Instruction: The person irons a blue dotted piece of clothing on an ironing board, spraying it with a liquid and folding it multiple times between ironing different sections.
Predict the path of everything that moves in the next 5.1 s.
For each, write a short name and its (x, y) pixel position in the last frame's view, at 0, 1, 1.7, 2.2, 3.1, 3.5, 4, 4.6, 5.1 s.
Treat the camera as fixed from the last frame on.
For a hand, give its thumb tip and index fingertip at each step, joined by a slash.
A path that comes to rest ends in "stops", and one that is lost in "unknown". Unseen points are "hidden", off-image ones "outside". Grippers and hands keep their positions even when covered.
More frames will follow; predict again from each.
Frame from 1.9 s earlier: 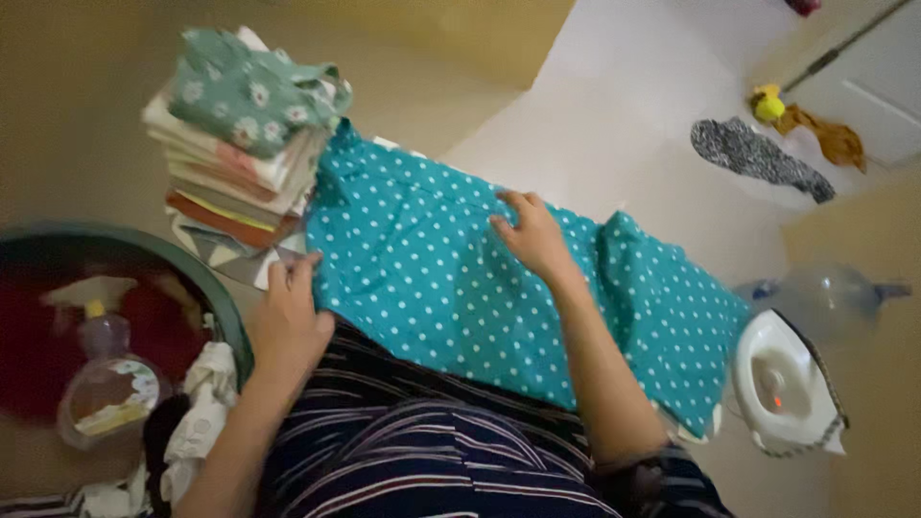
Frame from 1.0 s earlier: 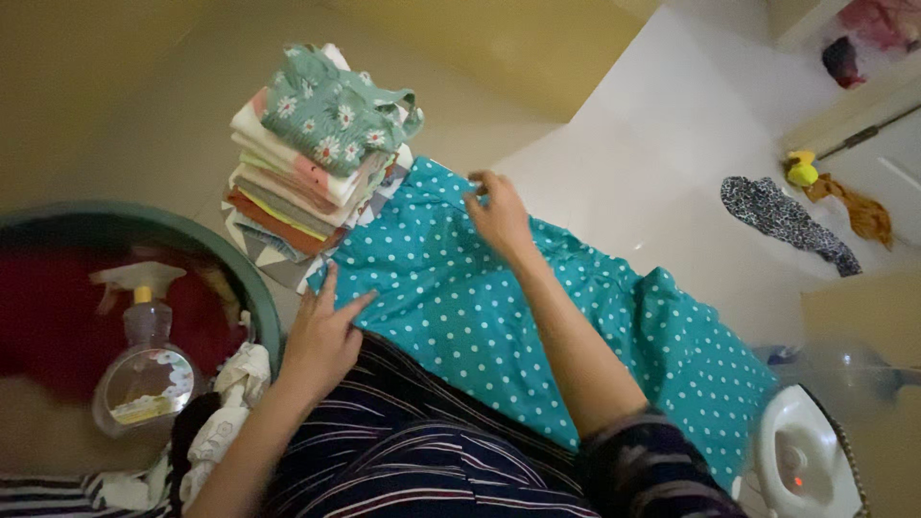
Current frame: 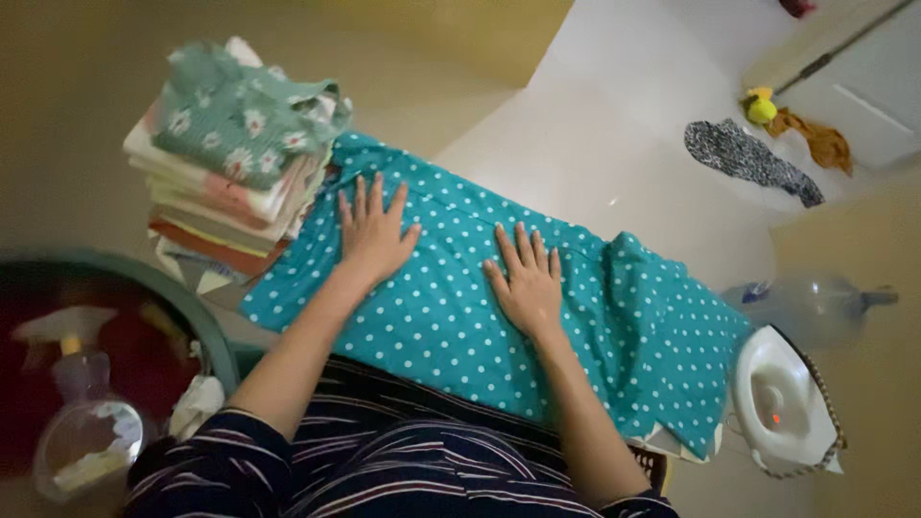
teal polka-dot garment: (489, 295) (534, 297) (478, 292) (564, 326) (560, 315) stops
left hand: (416, 230)/(401, 185) (450, 314)/(445, 265) (571, 357)/(580, 310) (626, 406)/(635, 354) (558, 309)/(563, 267) (559, 283)/(561, 241) (554, 275)/(560, 237) (546, 272)/(550, 232) (543, 271)/(543, 225)
right hand: (488, 266)/(503, 229) (591, 330)/(598, 304) (707, 348)/(710, 350) outside (651, 277)/(674, 259) (651, 321)/(666, 295) (571, 322)/(582, 289) (572, 274)/(587, 242) (596, 324)/(621, 291)

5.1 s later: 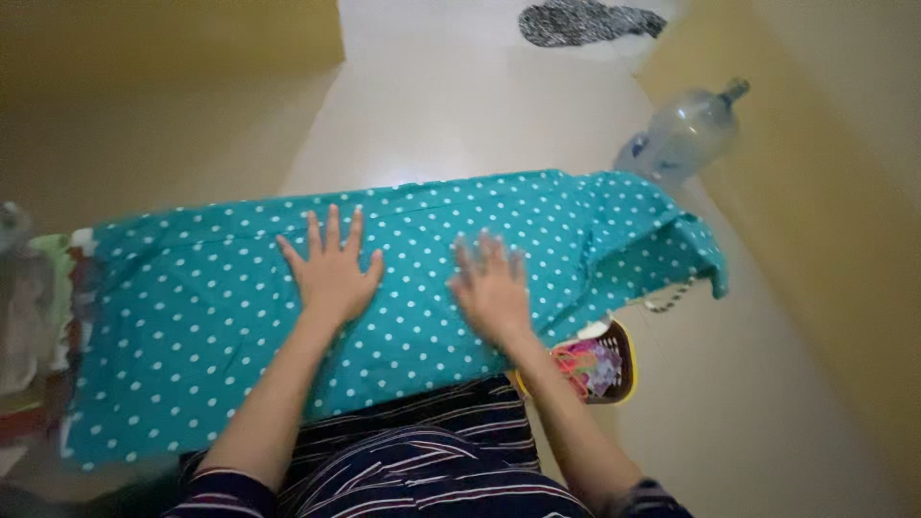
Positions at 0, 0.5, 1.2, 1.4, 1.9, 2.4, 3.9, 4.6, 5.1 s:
left hand: (377, 256)/(356, 211) (388, 258)/(365, 218) (486, 330)/(493, 283) (481, 327)/(488, 282) (472, 319)/(473, 274) (381, 336)/(371, 289) (190, 326)/(153, 288) outside outside
right hand: (452, 281)/(462, 238) (610, 305)/(615, 298) (631, 327)/(653, 333) (534, 305)/(547, 278) (521, 250)/(538, 217) (519, 280)/(531, 241) (296, 321)/(285, 275) (178, 497)/(122, 469) outside

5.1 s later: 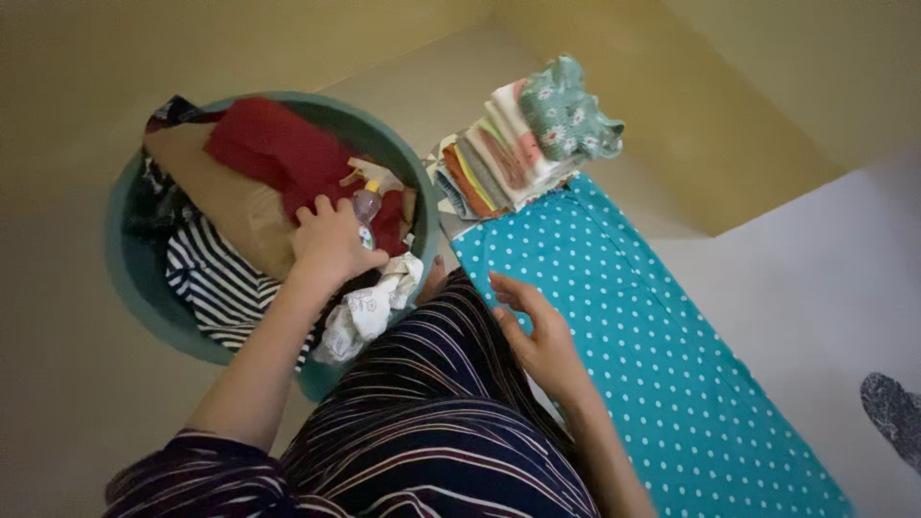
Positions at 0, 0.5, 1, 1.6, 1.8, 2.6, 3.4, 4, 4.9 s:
clear spray bottle: (360, 213) (430, 214) (611, 386) (618, 427) (630, 439) outside outside outside (416, 223)
left hand: (380, 260)/(341, 210) (438, 279)/(413, 209) (570, 407)/(582, 371) (504, 297)/(490, 247) (494, 290)/(476, 245) (609, 337)/(620, 317) (688, 421)/(704, 413) (676, 417)/(689, 407) (445, 269)/(401, 223)
right hand: (496, 312)/(494, 278) (510, 318)/(514, 278) (653, 340)/(654, 307) (640, 360)/(626, 341) (650, 368)/(637, 347) outside outside outside (455, 304)/(473, 249)

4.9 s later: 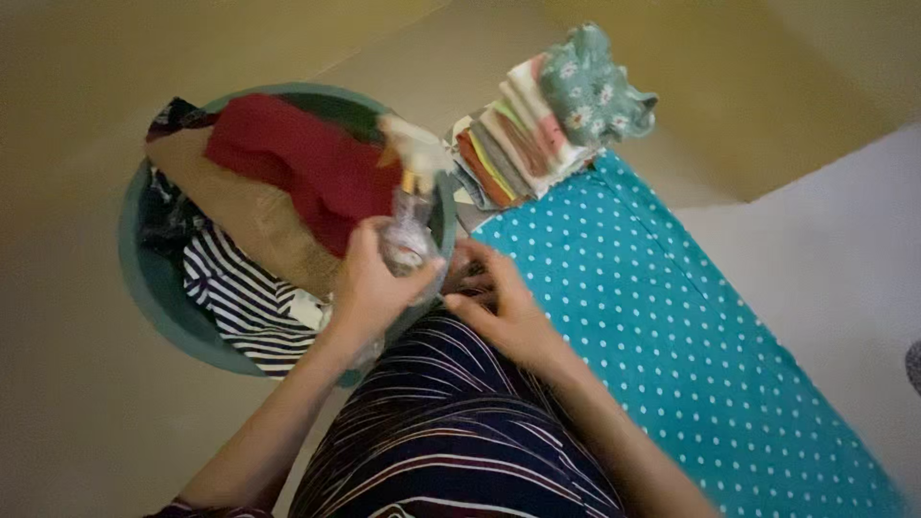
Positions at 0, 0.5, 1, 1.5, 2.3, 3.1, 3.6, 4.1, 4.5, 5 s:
teal polka-dot garment: (669, 353) (669, 353) (669, 353) (669, 353) (648, 348) (619, 317) (678, 364) (661, 367) stops
clear spray bottle: (409, 216) (324, 256) hidden hidden hidden hidden hidden hidden hidden hidden
left hand: (439, 265)/(389, 221) (367, 289)/(339, 238) (576, 352)/(586, 327) outside (860, 485)/(816, 437) (794, 470)/(806, 442) outside outside outside outside
right hand: (452, 302)/(467, 241) (482, 356)/(468, 330) (851, 482)/(896, 477) outside outside outside outside outside outside outside

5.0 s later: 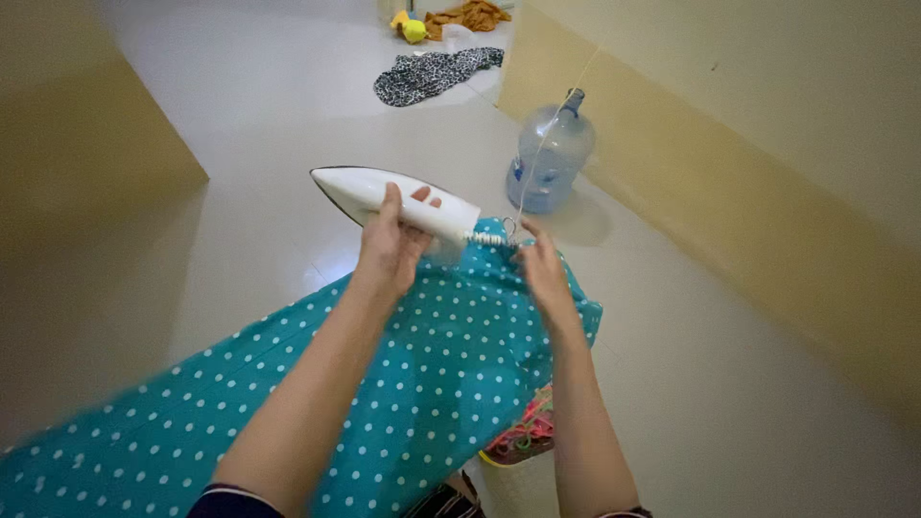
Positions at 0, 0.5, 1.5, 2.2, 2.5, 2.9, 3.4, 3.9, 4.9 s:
white clothes iron: (400, 206) (408, 185) (71, 302) (92, 440) (8, 502) (51, 466) (195, 400) (12, 516) (171, 467)
left hand: (385, 185)/(404, 184) (399, 172)/(417, 169) (161, 292)/(197, 269) (106, 485)/(142, 417) outside outside (35, 462)/outside outside outside
right hand: (519, 247)/(533, 220) (527, 197)/(532, 212) (320, 248)/(295, 219) (125, 390)/(97, 359) (23, 447)/(14, 417) (15, 451)/(80, 396) (163, 377)/(219, 342) outside/(55, 426) (144, 447)/(203, 399)

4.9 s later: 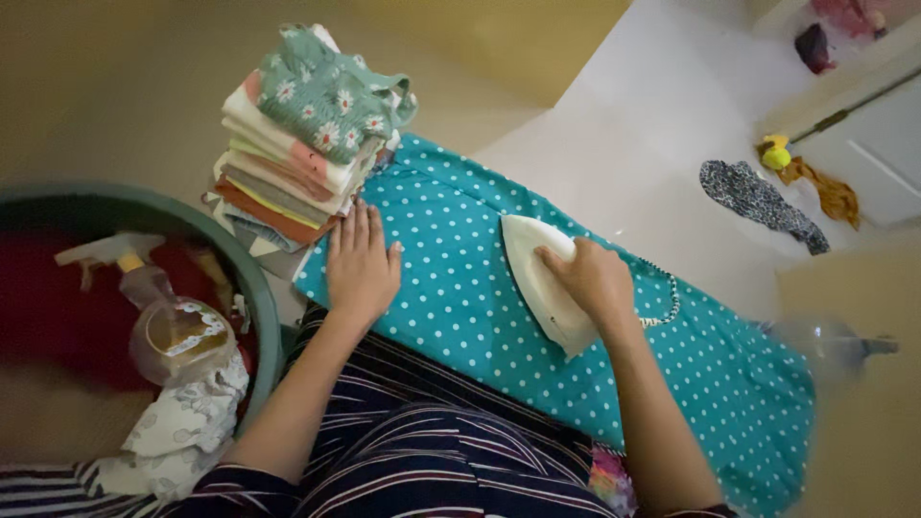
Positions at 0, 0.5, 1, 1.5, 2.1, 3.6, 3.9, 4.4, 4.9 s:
white clothes iron: (550, 281) (455, 253) (447, 315) (451, 296) (434, 337) (595, 351) (612, 343) (526, 270) (636, 332)
left hand: (397, 245)/(368, 205) (338, 229)/(343, 193) (339, 226)/(336, 189) (300, 247)/(323, 219) (327, 264)/(329, 240) (453, 238)/(449, 201) (451, 233)/(438, 208) (472, 214)/(467, 185) (481, 231)/(474, 192)
right hand: (538, 252)/(570, 260) (437, 230)/(469, 222) (423, 311)/(452, 293) (431, 289)/(459, 269) (420, 350)/(437, 320) (589, 325)/(615, 333) (605, 315)/(633, 326) (520, 243)/(536, 224) (635, 302)/(653, 289)

